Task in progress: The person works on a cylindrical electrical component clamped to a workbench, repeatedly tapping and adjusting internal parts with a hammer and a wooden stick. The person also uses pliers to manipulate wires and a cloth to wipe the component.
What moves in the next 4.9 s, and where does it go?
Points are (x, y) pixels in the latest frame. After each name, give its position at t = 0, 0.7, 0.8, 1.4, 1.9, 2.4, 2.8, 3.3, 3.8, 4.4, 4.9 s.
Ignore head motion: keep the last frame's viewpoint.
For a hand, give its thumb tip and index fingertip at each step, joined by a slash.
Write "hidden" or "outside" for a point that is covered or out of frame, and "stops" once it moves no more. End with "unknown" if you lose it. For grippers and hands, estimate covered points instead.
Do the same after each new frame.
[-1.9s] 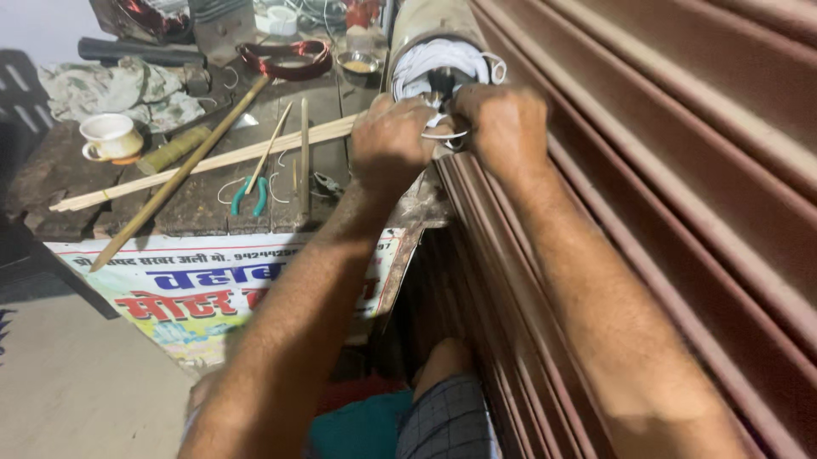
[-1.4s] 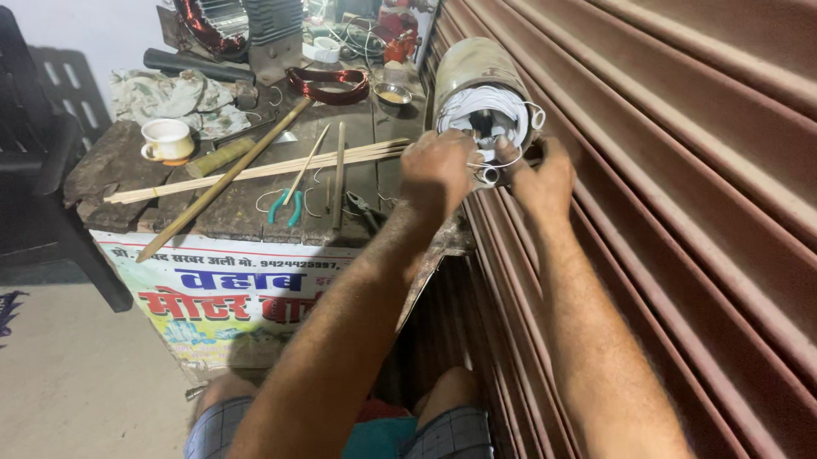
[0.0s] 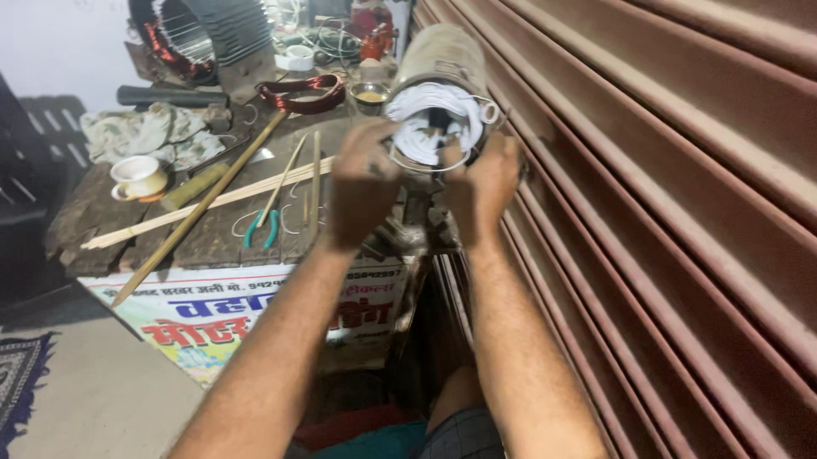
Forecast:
flat wooden stick: (315, 175) (315, 175) (315, 175) (308, 186) (296, 158) (451, 267) (619, 353) (562, 197) (600, 213) (590, 208) (585, 199)
left hand: (393, 145)/(395, 127) (329, 167)/(301, 149) (303, 195)/(278, 189) (323, 224)/(307, 204) (325, 243)/(325, 234) (402, 382)/(387, 374) (372, 254)/(359, 240) (405, 135)/(374, 96) (378, 153)/(372, 102) (401, 130)/(375, 97) (397, 127)/(376, 89)
right hand: (453, 144)/(480, 138) (454, 141)/(481, 135) (453, 142)/(483, 134) (512, 319)/(508, 276) (536, 380)/(531, 331) (485, 295)/(486, 245) (586, 397)/(599, 334) (564, 185)/(553, 159) (631, 231)/(576, 204) (599, 204)/(532, 195) (607, 186)/(531, 190)

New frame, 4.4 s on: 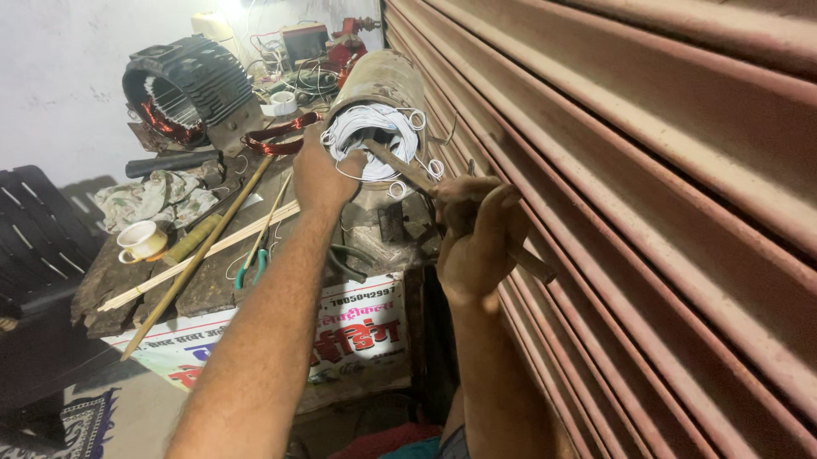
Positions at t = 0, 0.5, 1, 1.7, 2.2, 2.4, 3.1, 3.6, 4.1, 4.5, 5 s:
cylindrical motor stator with white windings: (378, 112) (378, 114) (378, 112) (376, 111) (377, 111) (378, 113) (378, 114) (379, 113) (369, 109) (358, 110) (360, 109)
flat wooden stick: (453, 207) (454, 197) (446, 198) (379, 159) (414, 198) (413, 191) (434, 206) (432, 192) (496, 232) (512, 236) (518, 280)
left hand: (355, 155)/(327, 129) (351, 152)/(325, 122) (350, 153)/(327, 123) (357, 153)/(322, 124) (355, 154)/(329, 128) (357, 155)/(322, 124) (358, 154)/(319, 121) (357, 156)/(325, 122) (385, 157)/(341, 130) (408, 167)/(354, 128) (407, 147)/(373, 86)
right hand: (512, 195)/(455, 197) (518, 176)/(457, 192) (481, 176)/(440, 190) (421, 133)/(393, 155) (481, 182)/(443, 183) (473, 182)/(433, 184) (501, 188)/(450, 202) (492, 161)/(448, 175) (601, 244)/(515, 240) (598, 244)/(522, 231) (612, 331)/(520, 292)

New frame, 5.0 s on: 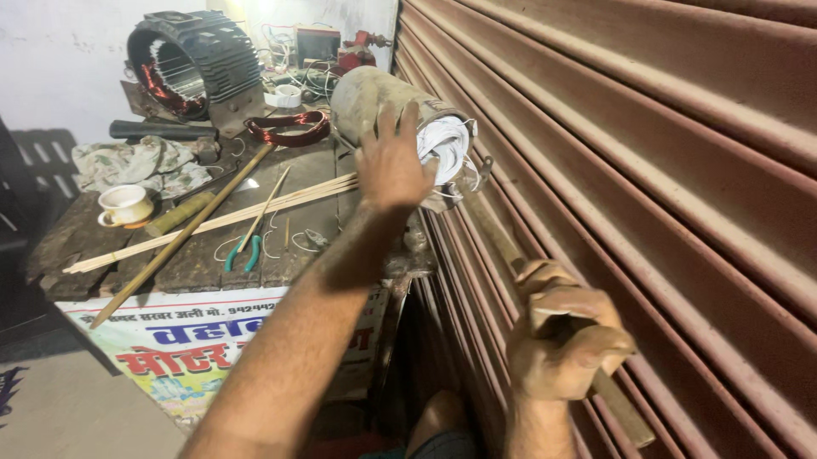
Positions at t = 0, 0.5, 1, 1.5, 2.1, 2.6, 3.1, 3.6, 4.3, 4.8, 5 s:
cylindrical motor stator with white windings: (398, 124) (404, 127) (418, 130) (406, 129) stops
flat wooden stick: (543, 300) (537, 289) (537, 249) (507, 240) (469, 186) (474, 155) (456, 218) (457, 184) (438, 232) (534, 304) (549, 342)
left hand: (429, 166)/(408, 105) (404, 147)/(421, 98) (434, 144)/(457, 133) (407, 142)/(406, 100) (429, 166)/(389, 103) (412, 171)/(385, 109) (412, 164)/(387, 109) (416, 166)/(390, 107) (414, 170)/(388, 113) (409, 163)/(387, 109) (412, 157)/(374, 113)
right hand: (627, 351)/(541, 311) (619, 339)/(531, 301) (610, 282)/(534, 252) (557, 267)/(521, 234) (476, 171)/(465, 153) (441, 136)/(431, 143) (445, 210)/(425, 202) (463, 158)/(442, 151) (443, 248)/(421, 237) (612, 378)/(588, 373) (626, 431)/(596, 404)

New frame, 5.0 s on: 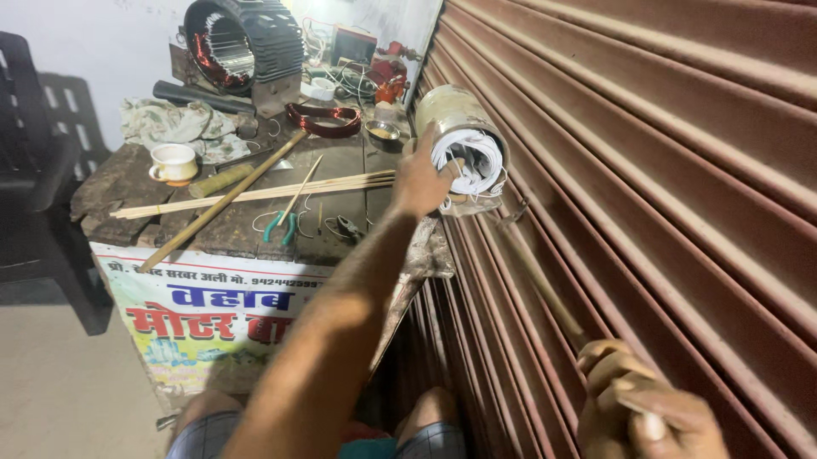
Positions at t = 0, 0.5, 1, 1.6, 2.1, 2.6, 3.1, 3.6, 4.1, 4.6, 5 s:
flat wooden stick: (581, 342) (495, 339) (352, 247) (357, 188) (357, 201) (353, 212) stops
dark-handled pliers: (351, 231) (351, 231) (351, 231) (351, 231) (351, 231) (359, 244) (388, 277) (424, 354) (463, 349) (536, 247) (513, 203)
left hand: (458, 167)/(429, 122) (371, 266)/(352, 231) (351, 445)/(354, 424) (355, 443)/(352, 425) (352, 440)/(350, 421) (349, 430)/(342, 417) (344, 435)/(340, 417) (346, 441)/(339, 420) (358, 341)/(356, 321) (430, 204)/(417, 166) (452, 229)/(444, 192)
right hand: (641, 423)/(618, 398) (520, 371)/(503, 352) (324, 300)/(317, 283) (344, 223)/(340, 214) (361, 210)/(357, 189) (355, 262)/(376, 248) (383, 299)/(397, 286) (419, 377)/(420, 375) (442, 363)/(444, 374) (507, 264)/(520, 252) (528, 241)/(529, 231)

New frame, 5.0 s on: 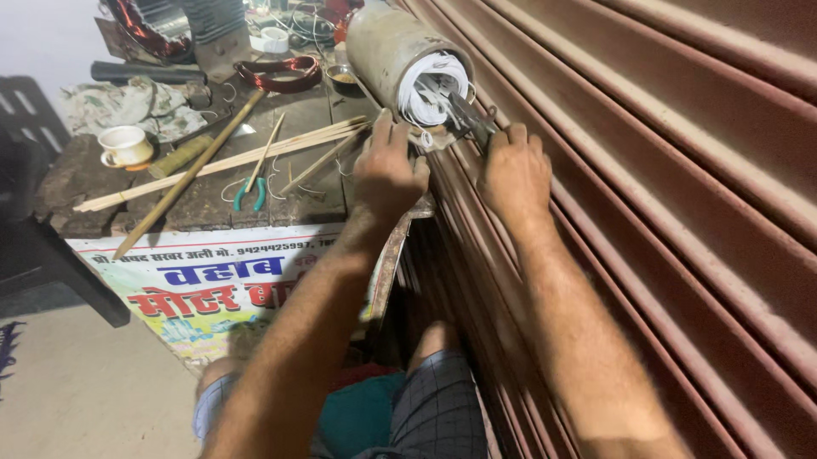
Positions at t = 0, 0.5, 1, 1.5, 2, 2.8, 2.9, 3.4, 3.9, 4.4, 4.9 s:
dark-handled pliers: (472, 121) (480, 106) (471, 104) (465, 101) (466, 101) (463, 109) (460, 107) (466, 110) (466, 112) (456, 115) (472, 116)
left hand: (417, 162)/(402, 124) (436, 149)/(462, 107) (444, 119)/(445, 66) (428, 132)/(448, 37) (444, 129)/(457, 32) (430, 129)/(440, 34) (429, 126)/(439, 32) (428, 127)/(440, 33) (429, 123)/(438, 34) (419, 125)/(434, 31) (427, 121)/(435, 32)
right hand: (499, 161)/(498, 150) (504, 132)/(509, 134) (485, 119)/(499, 117) (477, 117)/(495, 113) (482, 114)/(496, 109) (496, 119)/(504, 116) (494, 119)/(505, 117) (485, 134)/(501, 128) (487, 131)/(493, 128) (482, 131)/(488, 132) (497, 151)/(497, 150)

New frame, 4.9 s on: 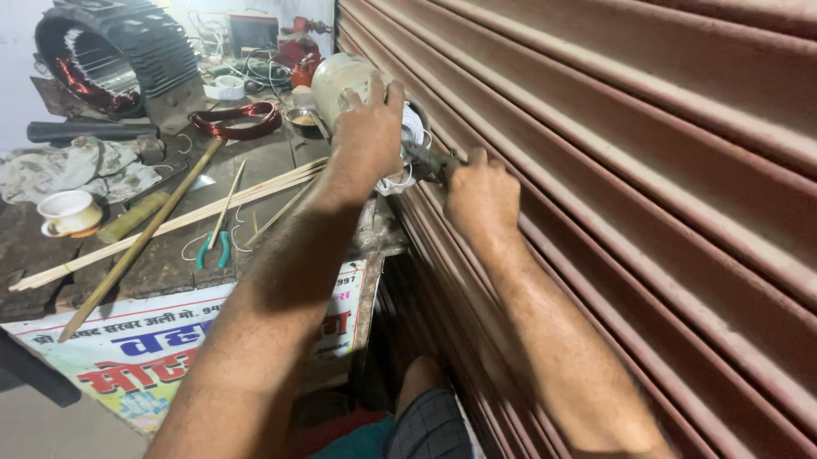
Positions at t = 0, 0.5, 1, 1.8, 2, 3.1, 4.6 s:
dark-handled pliers: (431, 161) (459, 229) (428, 338) (347, 297) (343, 291) (422, 273) (382, 137)
white insulation sheet: hidden (402, 185) (333, 282) (312, 236) (307, 234) (282, 203) (319, 222)
left hand: (389, 164)/(388, 81) (387, 166)/(385, 84) (357, 155)/(330, 86) (303, 297)/(321, 246) (324, 276)/(324, 238) (308, 230)/(297, 203) (346, 151)/(369, 92)
right hand: (459, 188)/(459, 186) (474, 267)/(481, 251) (426, 362)/(439, 359) (333, 307)/(334, 315) (332, 303)/(329, 310) (402, 301)/(408, 305) (401, 152)/(411, 138)

